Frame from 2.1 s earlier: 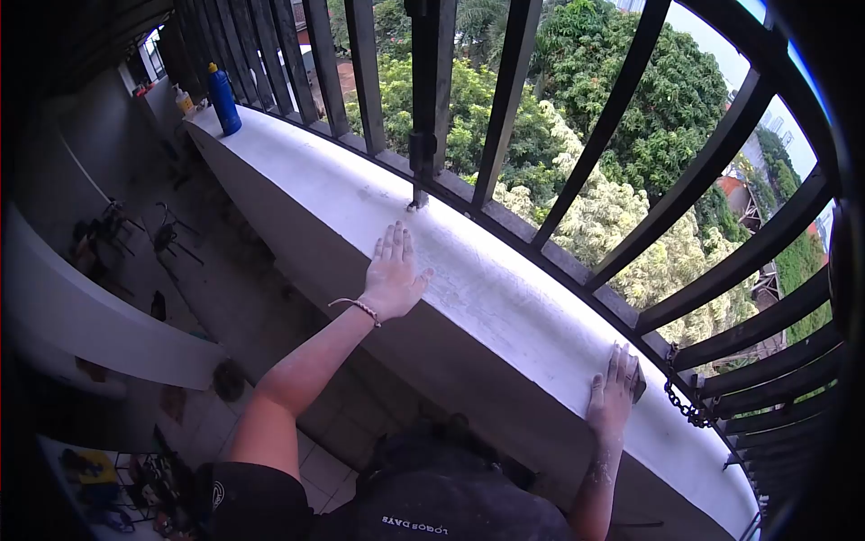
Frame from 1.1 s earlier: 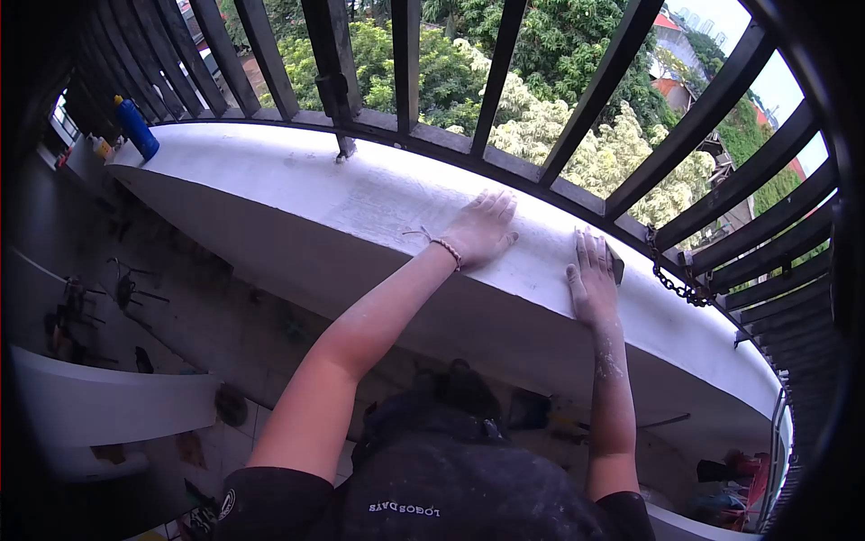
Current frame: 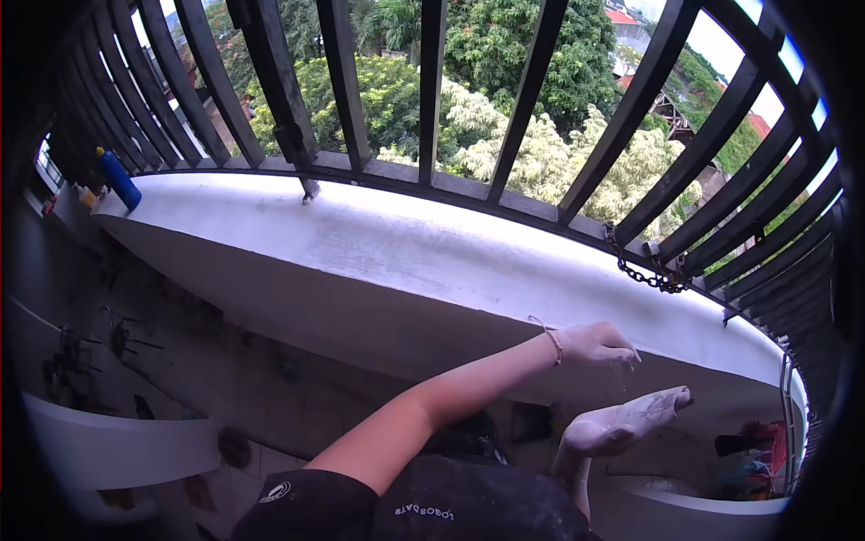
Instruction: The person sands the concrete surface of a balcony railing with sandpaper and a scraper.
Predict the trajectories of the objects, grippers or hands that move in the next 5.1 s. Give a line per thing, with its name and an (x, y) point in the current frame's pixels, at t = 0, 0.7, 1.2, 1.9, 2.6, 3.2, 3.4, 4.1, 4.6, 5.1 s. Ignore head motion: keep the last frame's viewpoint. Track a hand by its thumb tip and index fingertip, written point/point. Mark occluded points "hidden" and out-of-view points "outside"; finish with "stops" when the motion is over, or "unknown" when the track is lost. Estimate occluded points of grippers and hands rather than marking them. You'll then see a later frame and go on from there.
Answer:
folded gray sandpaper sheet: (676, 402) (601, 346) (552, 312) (499, 279) (494, 274) (496, 278) (502, 286) (497, 288) (496, 294) (502, 297)
left hand: (621, 367)/(635, 357) (526, 325)/(530, 275) (428, 267)/(443, 261) (368, 249)/(361, 227) stops
right hand: (613, 423)/(647, 385) (619, 395)/(646, 345) (513, 343)/(505, 307) (466, 312)/(453, 284) (460, 302)/(449, 276) (464, 308)/(451, 282) (471, 314)/(459, 289) (460, 314)/(458, 279) (454, 321)/(460, 285) (456, 315)/(463, 285)

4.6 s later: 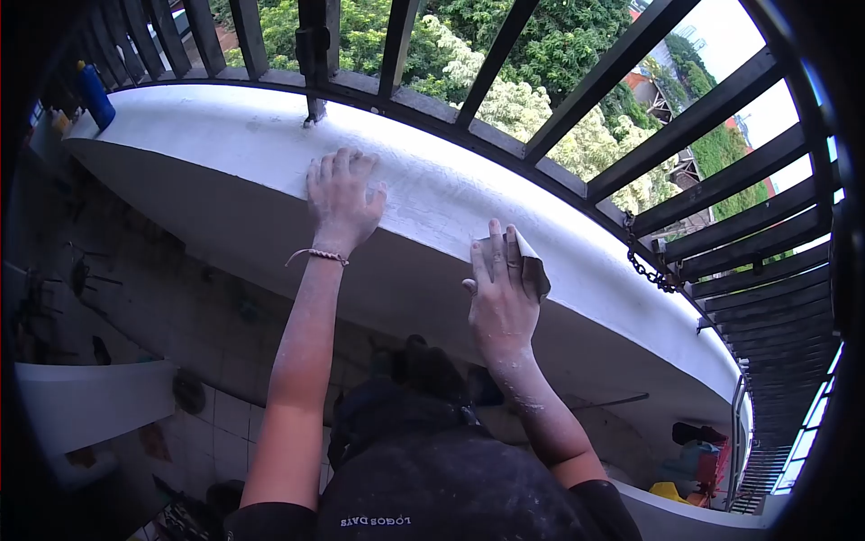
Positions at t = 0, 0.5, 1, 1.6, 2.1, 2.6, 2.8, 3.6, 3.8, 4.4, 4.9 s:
folded gray sandpaper sheet: (519, 261) (524, 265) (515, 239) (626, 347) (675, 376) (651, 345) (630, 338) (600, 285) (603, 285) (563, 272) (568, 277)
left hand: (375, 185)/(372, 157) (375, 186)/(371, 158) (375, 186)/(373, 157) (504, 257)/(471, 192) (516, 281)/(523, 233) (552, 300)/(561, 257) (584, 342)/(601, 311) (439, 206)/(436, 168) (440, 206)/(438, 167) (512, 253)/(526, 210) (502, 260)/(498, 231)
right hand: (468, 283)/(481, 244) (472, 277)/(483, 245) (460, 249)/(477, 218) (614, 321)/(611, 303) (669, 366)/(668, 347) (622, 348)/(631, 323) (593, 358)/(602, 329) (586, 331)/(568, 300) (587, 332)/(568, 300) (548, 320)/(530, 292) (557, 327)/(532, 300)

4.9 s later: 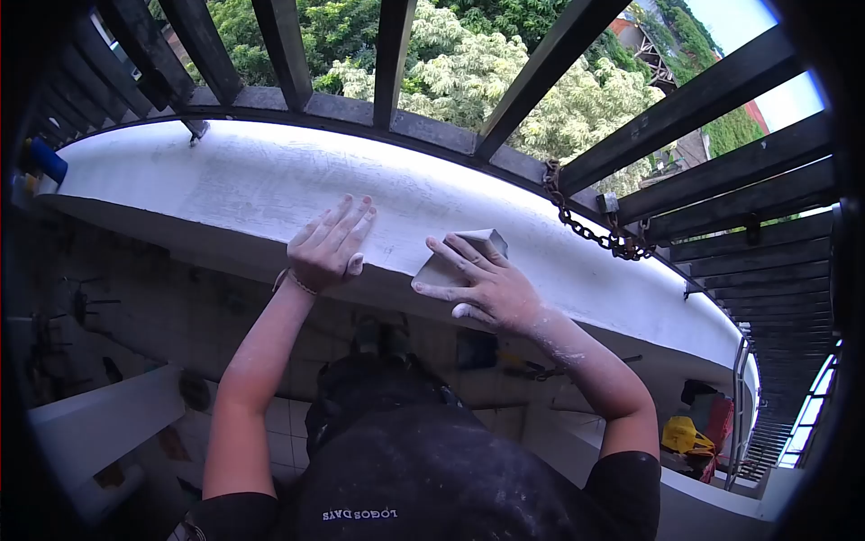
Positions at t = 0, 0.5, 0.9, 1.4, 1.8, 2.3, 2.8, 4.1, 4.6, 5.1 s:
folded gray sandpaper sheet: (462, 258) (460, 245) (483, 267) (500, 269) (528, 270) (515, 261) (442, 246) (492, 255) (449, 243) (410, 234)
left hand: (363, 251)/(371, 212) (359, 246)/(369, 208) (361, 247)/(369, 209) (357, 246)/(366, 206) (358, 246)/(364, 208) (356, 248)/(364, 207) (357, 246)/(363, 208) (348, 243)/(349, 200) (343, 245)/(338, 208) (341, 245)/(340, 208)
right hand: (448, 323)/(418, 289) (446, 310)/(411, 277) (473, 323)/(441, 290) (487, 324)/(451, 296) (510, 325)/(483, 293) (498, 309)/(471, 279) (422, 298)/(395, 251) (468, 311)/(451, 268) (429, 301)/(409, 262) (388, 303)/(361, 261)

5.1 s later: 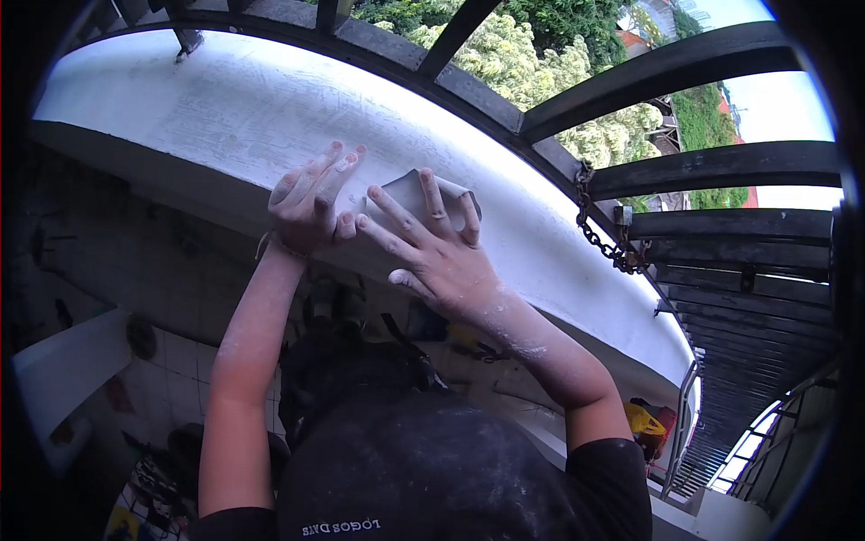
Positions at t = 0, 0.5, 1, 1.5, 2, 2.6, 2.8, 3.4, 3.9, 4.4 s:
folded gray sandpaper sheet: (424, 204) (434, 204) (504, 246) (451, 219) hidden hidden hidden (604, 361) (549, 334) (499, 309)
left hand: (345, 205)/(352, 160) (351, 204)/(357, 163) (327, 195)/(340, 158) (325, 198)/(335, 161) (509, 280)/(504, 213) (423, 232)/(425, 186) (349, 220)/(297, 165) (432, 301)/(428, 247) (420, 301)/(444, 273) (406, 269)/(421, 251)
right hand: (385, 279)/(361, 226) (389, 276)/(372, 217) (460, 306)/(453, 251) (415, 277)/(433, 209) (613, 401)/(627, 364) (616, 425)/(623, 409) (608, 397)/(610, 375) (584, 364)/(606, 348) (522, 335)/(543, 302) (467, 312)/(485, 279)

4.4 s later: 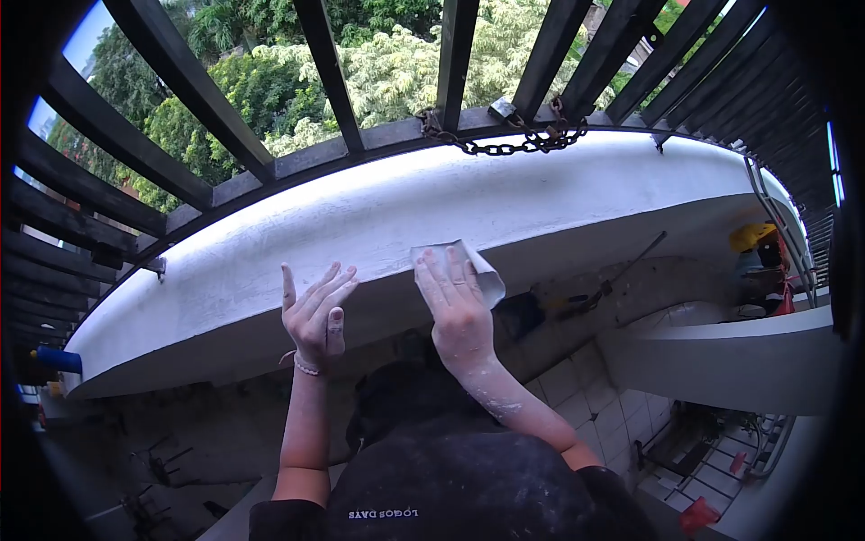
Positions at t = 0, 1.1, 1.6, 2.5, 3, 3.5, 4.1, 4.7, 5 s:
folded gray sandpaper sheet: (457, 273) (504, 266) (427, 267) (398, 275) (450, 264) (510, 253) (420, 268) (500, 253) (389, 271)
left hand: (336, 301)/(354, 281) (284, 277)/(308, 260) (285, 273)/(302, 252) (292, 260)/(290, 241) (304, 254)/(274, 221) (304, 250)/(278, 220) unknown
right hand: (434, 294)/(424, 261) (473, 277)/(472, 248) (400, 289)/(397, 266) (383, 297)/(370, 277) (433, 284)/(424, 258) (492, 263)/(482, 238) (400, 291)/(398, 261) (476, 265)/(469, 242) (374, 299)/(362, 275)

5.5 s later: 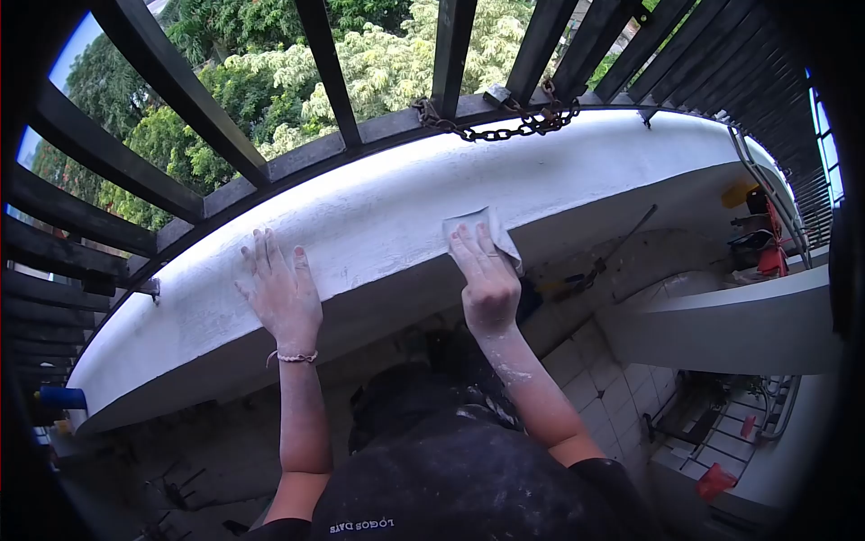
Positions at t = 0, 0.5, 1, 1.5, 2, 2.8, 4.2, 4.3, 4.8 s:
folded gray sandpaper sheet: (481, 238) (498, 240) (505, 237) (434, 246) (438, 248) (569, 203) (561, 214) (529, 225) (583, 207)
left hand: (296, 252)/(268, 230) (296, 246)/(267, 227) (296, 246)/(268, 227) (293, 248)/(264, 232) (294, 254)/(260, 238) (449, 237)/(419, 196) (452, 228)/(439, 177) (452, 228)/(438, 179) (491, 208)/(465, 167)
right hand: (464, 257)/(456, 235) (475, 260)/(470, 230) (485, 253)/(471, 222) (412, 271)/(405, 238) (424, 275)/(410, 246) (552, 222)/(548, 194) (541, 241)/(541, 211) (511, 258)/(509, 226) (570, 227)/(566, 205)

